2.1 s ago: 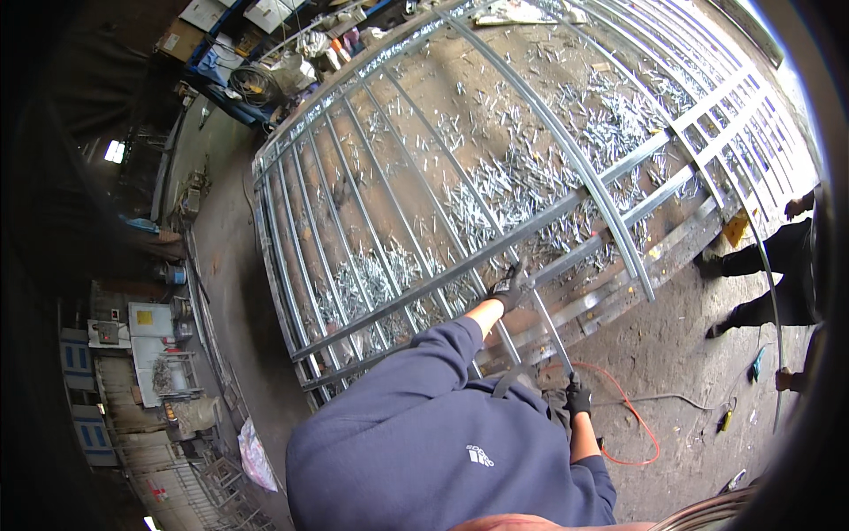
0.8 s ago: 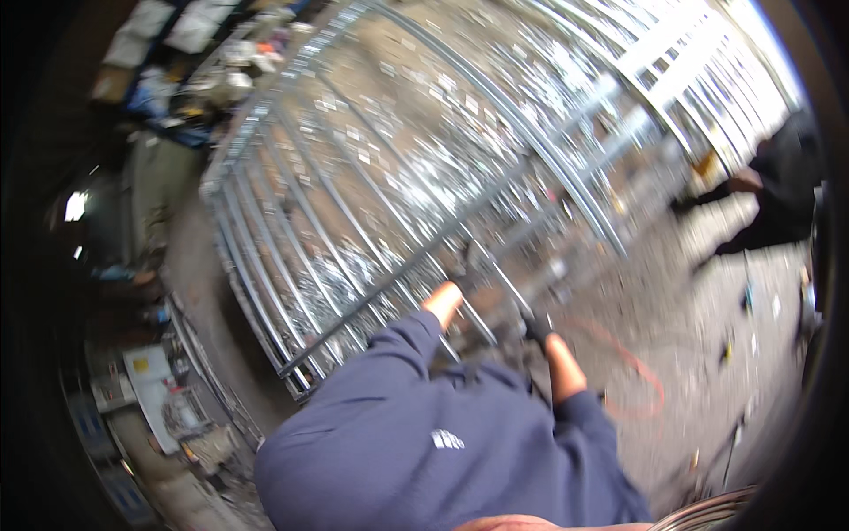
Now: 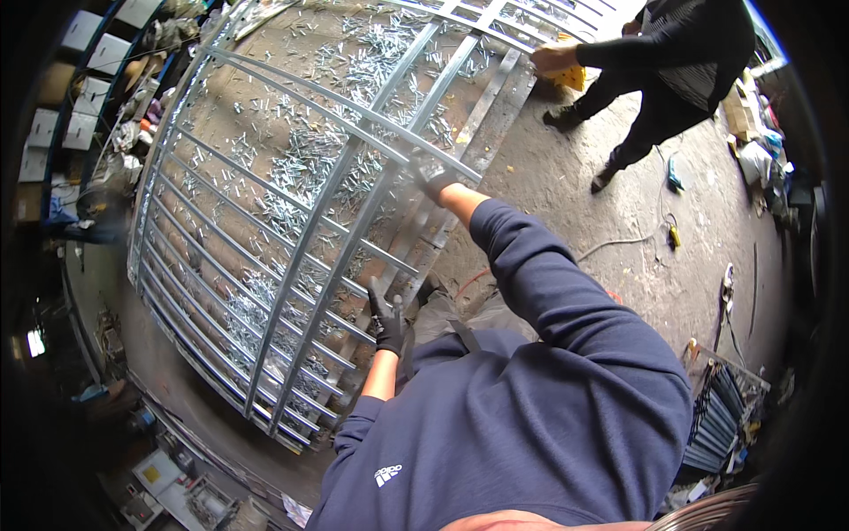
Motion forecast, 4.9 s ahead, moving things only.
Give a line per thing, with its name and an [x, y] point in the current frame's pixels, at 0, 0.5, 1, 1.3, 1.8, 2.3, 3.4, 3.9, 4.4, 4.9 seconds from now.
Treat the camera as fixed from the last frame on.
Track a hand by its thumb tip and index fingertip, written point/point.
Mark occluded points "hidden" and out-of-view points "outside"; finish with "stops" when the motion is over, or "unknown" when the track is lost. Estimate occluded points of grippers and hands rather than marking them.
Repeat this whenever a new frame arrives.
galvanized square metal bar: [332, 118] [521, 211] [561, 238] [522, 231] [548, 307] [537, 306] [474, 253] [410, 217] [338, 180] [328, 173]
left hand: [399, 295]/[372, 277] [478, 272]/[465, 258] [513, 218]/[518, 219] [522, 233]/[532, 238] [436, 227]/[443, 226] [421, 224]/[427, 223] [430, 247]/[431, 247] [373, 238]/[364, 228] [335, 177]/[317, 181] [333, 171]/[331, 179]
right hand: [417, 168]/[416, 161] [543, 259]/[539, 271] [567, 275]/[559, 282] [595, 315]/[592, 310] [622, 361]/[626, 375] [622, 366]/[627, 377] [575, 321]/[574, 329] [552, 303]/[554, 310] [504, 271]/[507, 262] [491, 268]/[495, 280]

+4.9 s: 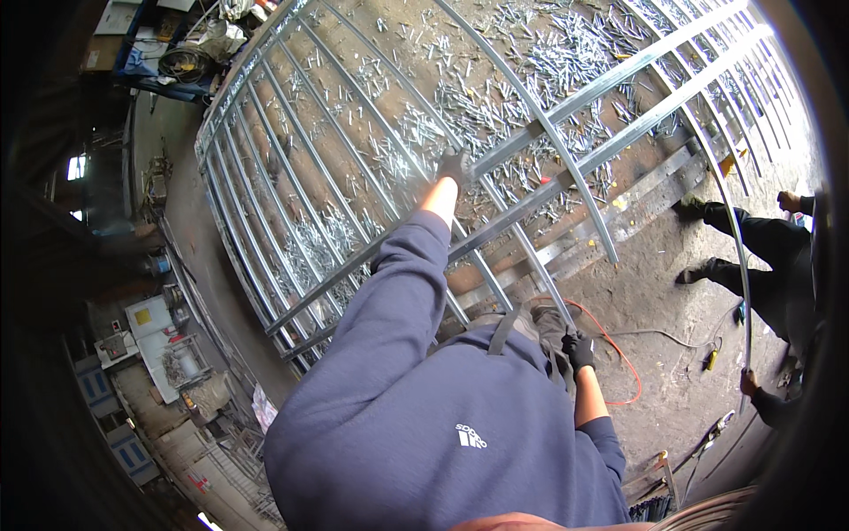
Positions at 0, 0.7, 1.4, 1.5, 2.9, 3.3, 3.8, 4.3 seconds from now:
galvanized square metal bar: [471, 162] [453, 146] [459, 150] stops
galvanized square metal bar: [535, 110] [535, 110] [530, 108] [531, 110] [625, 353] [627, 362] [614, 336] [614, 331]
left hand: [468, 147]/[461, 151] [464, 146]/[456, 143] [458, 294]/[452, 279] [464, 298]/[458, 282] [584, 258]/[589, 262] [570, 239]/[576, 243] [570, 242]/[568, 239] [558, 242]/[556, 234]
right hand: [569, 327]/[566, 340] [554, 311]/[552, 309] [582, 223]/[592, 211] [577, 222]/[585, 212] [640, 427]/[635, 433] [640, 441]/[637, 449] [631, 414]/[628, 420] [632, 427]/[630, 429]

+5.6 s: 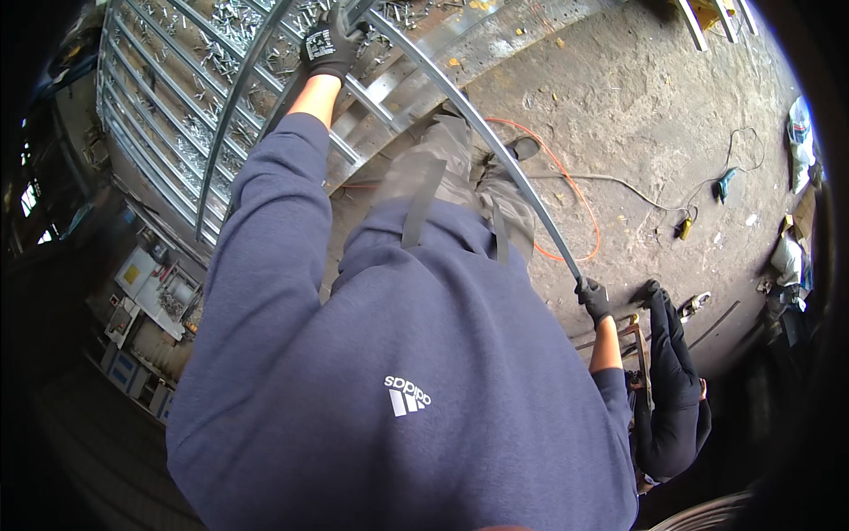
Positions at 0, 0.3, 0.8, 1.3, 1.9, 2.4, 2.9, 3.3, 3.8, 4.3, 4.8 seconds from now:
galvanized square metal bar: [497, 149] [503, 130] [473, 119] [474, 104] [445, 70] [367, 9] [434, 55] outside outside outside outside
left hand: [357, 32]/[342, 3] [365, 25]/outside [368, 36]/outside [381, 45]/[361, 25] [379, 35]/[359, 19] [379, 29]/[353, 11] [366, 15]/outside outside outside outside outside
right hand: [579, 277]/[578, 292] [594, 248]/[593, 260] [558, 261]/[557, 275] [559, 248]/[560, 265] [545, 179]/[533, 207] [475, 120]/[478, 114] [566, 271]/[575, 275] [482, 130]/[492, 107] [504, 132]/[500, 148] [505, 134]/[503, 147] [482, 131]/[488, 137]

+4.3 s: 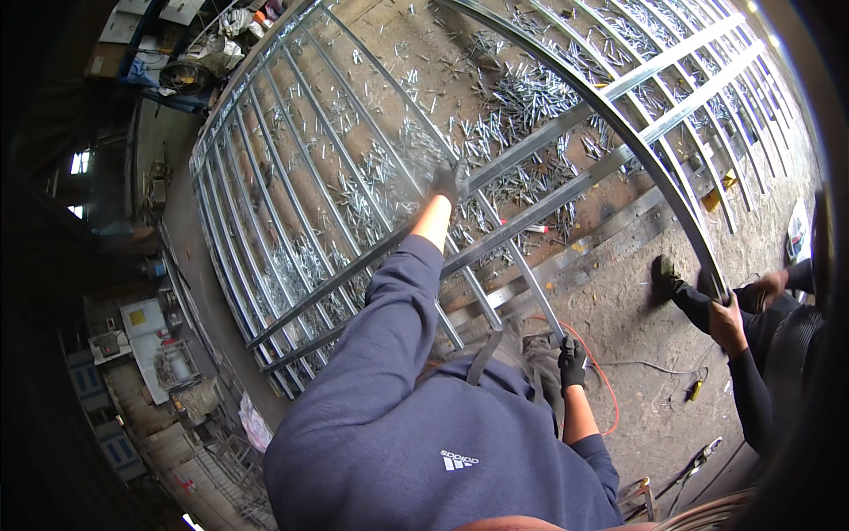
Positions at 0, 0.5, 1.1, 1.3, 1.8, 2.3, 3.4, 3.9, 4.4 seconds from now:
galvanized square metal bar: hidden hidden [606, 157] [608, 162] [600, 211] [623, 280] [612, 288] [618, 332] [622, 372]
left hand: [461, 159]/[455, 165] [449, 151]/[443, 151] [463, 248]/[452, 227] [487, 293]/[480, 274] [589, 323]/[591, 327] [630, 281]/[634, 282] [607, 264]/[610, 264] [620, 317]/[626, 327] [571, 254]/[579, 258]
right hand: [568, 338]/[563, 347] [552, 335]/[554, 340] [624, 301]/[638, 283] [689, 318]/[700, 292] [644, 352]/[633, 355] [669, 387]/[652, 414] [653, 417]/[647, 425] [639, 417]/[637, 423] [640, 451]/[636, 458]

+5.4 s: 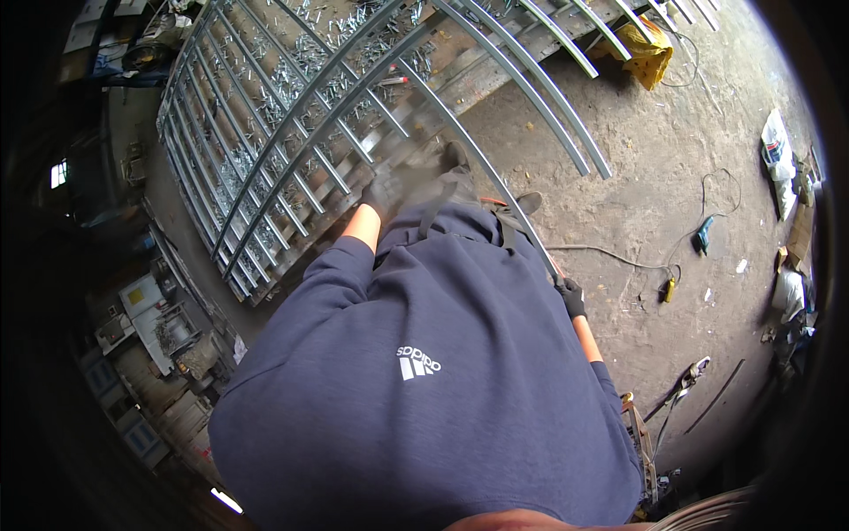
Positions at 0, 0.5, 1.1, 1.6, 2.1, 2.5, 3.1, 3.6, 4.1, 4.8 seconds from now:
galvanized square metal bar: [478, 151] [429, 92] [369, 36] [355, 22] [347, 14] [343, 11] [342, 10] [343, 11] [338, 8] [338, 6]
left hand: [383, 170]/[393, 172] [386, 131]/[393, 130] [368, 65]/[356, 51] [381, 28]/[366, 35] [381, 32]/[372, 33] [377, 29]/[375, 33] [353, 16]/[364, 19] stops
right hand: [556, 274]/[556, 287] [539, 238]/[540, 252] [469, 164]/[483, 145] [496, 187]/[512, 199] [466, 145]/[479, 159] [470, 148]/[482, 164] [470, 156]/[481, 170] [468, 150]/[479, 164] [469, 150]/[476, 164] [461, 140]/[470, 154]

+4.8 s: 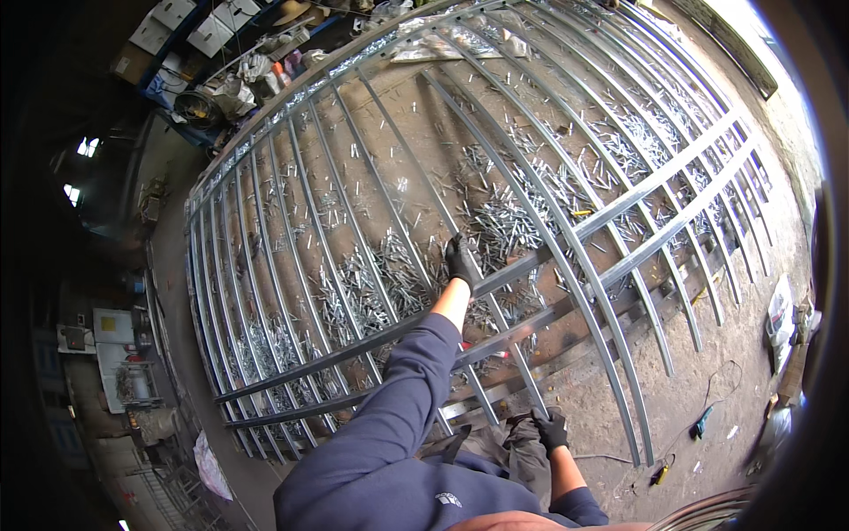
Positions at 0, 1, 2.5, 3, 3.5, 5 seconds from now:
galvanized square metal bar: [448, 223] [478, 288] stops
galvanized square metal bar: [548, 239] [547, 267] [585, 445] [586, 443] [590, 437] [555, 362]
left hand: [463, 235]/[466, 240] [479, 412]/[474, 396] [565, 363]/[570, 365] [558, 334]/[561, 335] [560, 333]/[564, 333] [533, 409]/[535, 407]
right hand: [534, 411]/[537, 423] [609, 431]/[603, 430] outside outside [618, 528]/[614, 527] [602, 474]/[596, 477]

